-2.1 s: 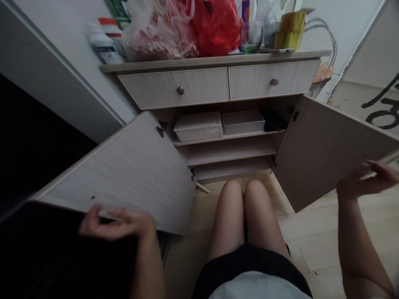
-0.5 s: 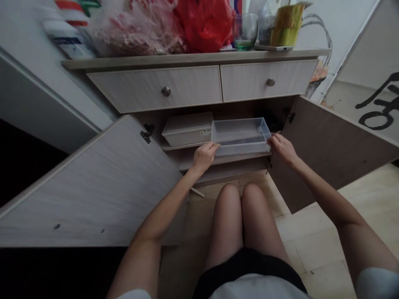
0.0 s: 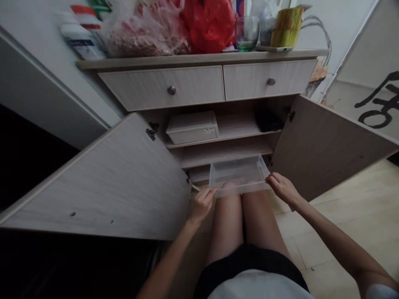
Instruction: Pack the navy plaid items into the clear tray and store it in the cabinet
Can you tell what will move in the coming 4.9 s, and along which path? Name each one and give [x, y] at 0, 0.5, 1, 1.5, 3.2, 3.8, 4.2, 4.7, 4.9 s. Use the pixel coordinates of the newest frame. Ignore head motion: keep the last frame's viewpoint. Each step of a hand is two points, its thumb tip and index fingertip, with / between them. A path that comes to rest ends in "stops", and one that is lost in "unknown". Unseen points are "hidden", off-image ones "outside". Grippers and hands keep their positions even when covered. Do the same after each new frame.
navy blue folded umbrella: hidden hidden hidden [264, 119] [236, 169] [235, 167] stops
left hand: [211, 194]/[219, 190] [213, 182]/[213, 176] unknown
right hand: [269, 180]/[267, 184] [264, 181]/[265, 180] [262, 128]/[266, 125] [259, 130]/[262, 125] [253, 170]/[247, 165] [251, 167]/[248, 163] [266, 128]/[271, 124] [265, 132]/[268, 123] [265, 132]/[267, 124]

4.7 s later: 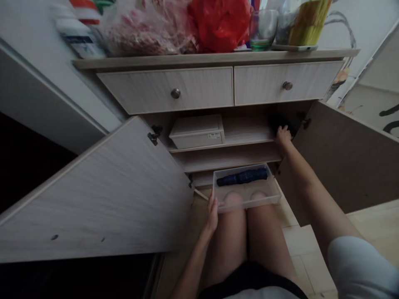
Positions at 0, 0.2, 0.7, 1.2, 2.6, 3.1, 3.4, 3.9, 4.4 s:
dark plaid folded umbrella: [279, 124] [278, 125] [263, 137] [249, 190] [246, 187] stops
navy plaid folded umbrella: hidden hidden [284, 124] [284, 124] [284, 124] [284, 124] [281, 123] [271, 142] [255, 195]
right hand: [275, 139]/[279, 129] [275, 139]/[278, 130] [276, 148]/[276, 143] [272, 187]/[268, 182] [274, 148]/[277, 146] [283, 133]/[287, 128] [279, 135]/[287, 128] [280, 149]/[280, 149] [273, 191]/[265, 184]

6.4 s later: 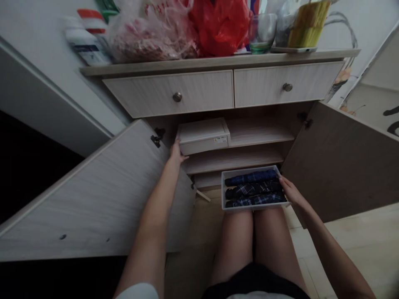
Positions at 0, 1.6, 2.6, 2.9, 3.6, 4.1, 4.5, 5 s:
clear plastic tray: [254, 189] [278, 175] hidden hidden hidden hidden hidden hidden
white plastic drawer case: [203, 136] [204, 177] [238, 178] [235, 178] [236, 144] [235, 137] [234, 136] [234, 130]
navy blue folded umbrella: [251, 177] [273, 162] hidden hidden hidden hidden hidden hidden
dark plaid folded umbrella: [253, 189] [276, 175] hidden hidden hidden hidden hidden hidden
navy plaid folded umbrella: [256, 200] [279, 188] hidden hidden hidden hidden hidden hidden
left hand: [179, 138]/[180, 143] [166, 192]/[176, 186] [200, 192]/[208, 187] [198, 191]/[206, 187] [220, 155]/[215, 150] [220, 146]/[212, 141] [229, 155]/[226, 142] [230, 146]/[226, 134]
right hand: [279, 178]/[272, 174] [309, 170]/[304, 167] [277, 166]/[263, 169] unknown

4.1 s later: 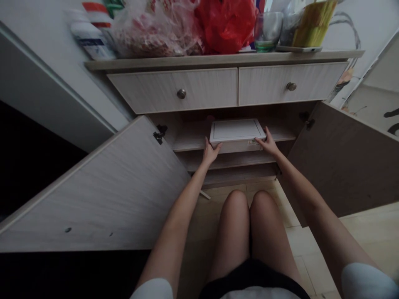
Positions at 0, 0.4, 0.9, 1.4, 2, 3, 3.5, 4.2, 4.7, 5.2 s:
white plastic drawer case: [237, 135] [236, 134] [236, 128] [235, 124] [234, 123] [234, 121] [234, 121] [234, 121] [234, 121] hidden
light wood cabinet door: [115, 194] [115, 194] [115, 194] [115, 194] [115, 194] [115, 194] [115, 194] [171, 181] [196, 162] [198, 156]
light wood cabinet door: [342, 160] [342, 160] [342, 160] [342, 160] [342, 160] [342, 160] [342, 160] [314, 162] [282, 152] [276, 148]
left hand: [222, 144]/[214, 139] [231, 152]/[228, 140] [232, 144]/[228, 132] [231, 135]/[227, 124] [229, 131]/[227, 121] [202, 159]/[203, 157] unknown
right hand: [254, 137]/[261, 126] [246, 152]/[245, 140] [244, 143]/[244, 131] [241, 134]/[242, 124] [239, 129]/[240, 121] [280, 158]/[278, 158] unknown

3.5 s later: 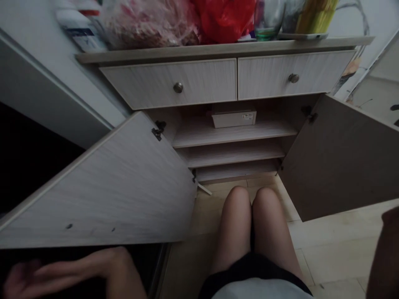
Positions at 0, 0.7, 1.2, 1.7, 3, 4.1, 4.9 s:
light wood cabinet door: [117, 188] [171, 177] [195, 159] [198, 152] [197, 145] [197, 151] [197, 146]
light wood cabinet door: [343, 155] [317, 158] [284, 149] [278, 144] [276, 139] [280, 146] [276, 142]

